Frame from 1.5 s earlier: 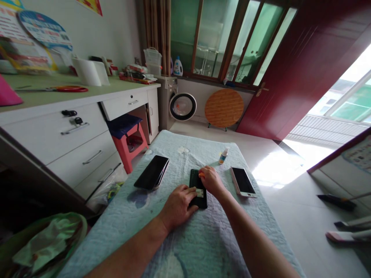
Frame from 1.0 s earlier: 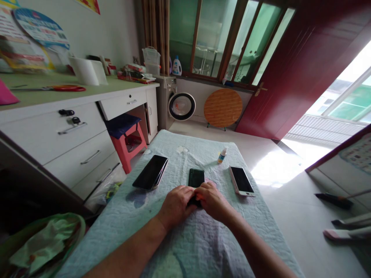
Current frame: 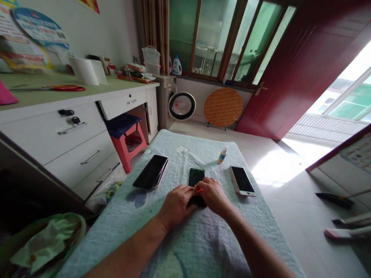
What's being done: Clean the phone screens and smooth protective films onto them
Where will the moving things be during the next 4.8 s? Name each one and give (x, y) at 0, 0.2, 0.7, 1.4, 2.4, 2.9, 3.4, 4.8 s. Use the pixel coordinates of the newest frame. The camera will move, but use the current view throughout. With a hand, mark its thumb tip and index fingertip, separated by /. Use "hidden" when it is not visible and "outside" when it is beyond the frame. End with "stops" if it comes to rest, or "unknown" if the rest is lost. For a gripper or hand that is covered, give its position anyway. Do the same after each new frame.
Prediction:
orange cleaning cloth: (199, 190) (197, 179) (197, 169) (193, 171) (192, 189) (202, 177) (195, 186) hidden
left hand: (200, 207)/(200, 195) (197, 207)/(199, 196) (197, 207)/(198, 197) (198, 206)/(200, 195) (199, 205)/(194, 182) (199, 206)/(196, 195) (199, 207)/(200, 197) (198, 207)/(198, 198)
right hand: (199, 190)/(195, 192) (199, 180)/(195, 180) (196, 169)/(192, 168) (192, 171)/(189, 172) (193, 192)/(188, 195) (201, 177)/(198, 178) (195, 186)/(191, 187) (190, 185)/(186, 186)

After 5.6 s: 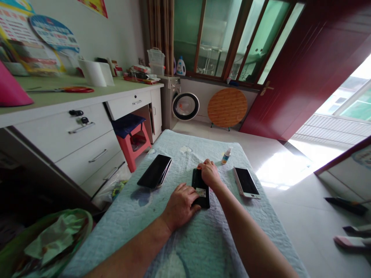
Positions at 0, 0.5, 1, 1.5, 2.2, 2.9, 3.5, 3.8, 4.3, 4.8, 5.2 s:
orange cleaning cloth: (201, 166) (209, 170) (211, 183) (212, 196) (205, 176) (196, 188) (200, 194) (203, 185) hidden hidden hidden
left hand: (202, 208)/(201, 200) (199, 208)/(200, 201) (202, 208)/(201, 201) (203, 207)/(200, 201) (202, 207)/(199, 203) (200, 206)/(197, 187) (200, 207)/(199, 180) (191, 193)/(198, 180) (185, 191)/(197, 179) stops
right hand: (202, 169)/(198, 169) (211, 172)/(207, 171) (212, 184)/(208, 185) (215, 198)/(211, 204) (207, 178)/(202, 178) (194, 190)/(190, 190) (203, 194)/(198, 197) (205, 188)/(200, 189) (198, 194)/(190, 195) (195, 204)/(188, 207) (195, 199)/(188, 197)

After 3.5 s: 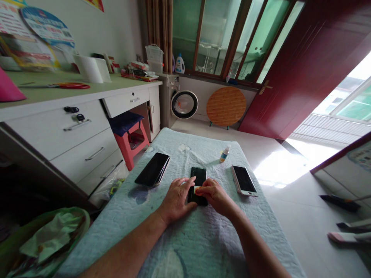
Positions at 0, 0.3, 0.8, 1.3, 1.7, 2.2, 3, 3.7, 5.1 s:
orange cleaning cloth: (198, 192) (201, 183) hidden hidden hidden hidden (196, 208) (191, 203) (208, 209)
left hand: (198, 205)/(197, 178) (189, 191)/(196, 178) (183, 189)/(195, 177) (184, 189)/(194, 178) (183, 189)/(194, 177) (182, 190)/(194, 178) (183, 193)/(196, 185) stops
right hand: (201, 192)/(196, 195) (203, 186)/(198, 187) (196, 192)/(188, 192) (193, 202)/(186, 205) (193, 196)/(186, 195) (191, 201)/(187, 202) (200, 206)/(195, 212) (194, 209)/(191, 213) (211, 211)/(213, 221)

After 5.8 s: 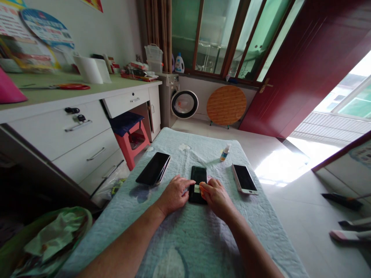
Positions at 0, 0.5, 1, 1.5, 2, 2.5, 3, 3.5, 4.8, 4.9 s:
orange cleaning cloth: (202, 188) (199, 184) (207, 196) (208, 181) (212, 197) (211, 196) (216, 209) (214, 217) (207, 214) (206, 214)
left hand: (186, 193)/(196, 184) (187, 192)/(197, 184) (187, 192)/(196, 184) (189, 192)/(197, 184) (195, 203)/(198, 186) (195, 204)/(198, 187) (194, 203)/(198, 187) (194, 203)/(197, 187) (189, 192)/(197, 187) (189, 193)/(197, 187)
right hand: (203, 190)/(200, 193) (199, 187)/(196, 189) (210, 199)/(204, 201) (209, 184)/(206, 185) (214, 198)/(210, 204) (210, 190)/(209, 195) (214, 201)/(213, 207) (211, 210)/(207, 212) (207, 205)/(205, 201) (205, 205)/(204, 203)

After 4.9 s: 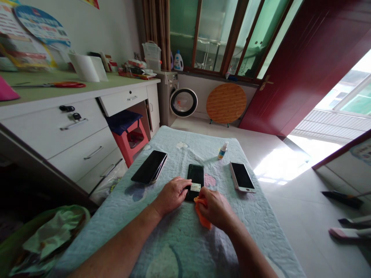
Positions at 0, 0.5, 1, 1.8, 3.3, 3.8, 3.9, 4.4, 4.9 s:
orange cleaning cloth: (202, 212) (196, 214) (201, 215) (201, 208) (195, 214) (200, 216) (202, 216) (209, 212) (204, 194)
left hand: (185, 191)/(194, 185) (185, 191)/(194, 185) (185, 191)/(194, 185) (184, 190)/(194, 185) (185, 193)/(194, 186) (185, 192)/(194, 186) (185, 192)/(194, 186) (191, 203)/(193, 186) (195, 204)/(195, 187)
right hand: (202, 203)/(201, 201) (191, 202)/(191, 203) (200, 201)/(201, 202) (202, 193)/(197, 196) (190, 203)/(189, 205) (198, 206)/(195, 204) (202, 205)/(199, 203) (209, 200)/(208, 199) (205, 185)/(200, 186)

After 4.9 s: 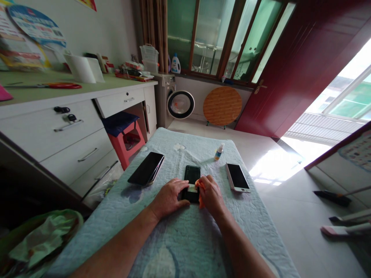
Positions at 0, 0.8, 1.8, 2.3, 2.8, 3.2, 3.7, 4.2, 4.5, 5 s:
black smartphone with white sticker: (192, 184) (192, 184) (192, 184) (192, 184) (192, 183) (190, 179) (187, 176) (183, 175) (183, 176) (184, 178)
orange cleaning cloth: (201, 195) (207, 203) (217, 195) stops
left hand: (192, 205)/(191, 188) (190, 204)/(191, 188) (190, 202)/(188, 184) (193, 203)/(189, 184) (194, 204)/(190, 186) (194, 198)/(191, 183) (190, 190)/(188, 177) (180, 185)/(183, 173) (180, 184)/(182, 173) (178, 182)/(179, 172)
right hand: (202, 186)/(197, 187) (206, 195)/(205, 195) (202, 190)/(196, 182) (197, 193)/(195, 184) (200, 190)/(200, 181) (200, 189)/(198, 179) (193, 197)/(189, 181) (192, 196)/(190, 180) (190, 198)/(189, 183) (190, 197)/(190, 183)

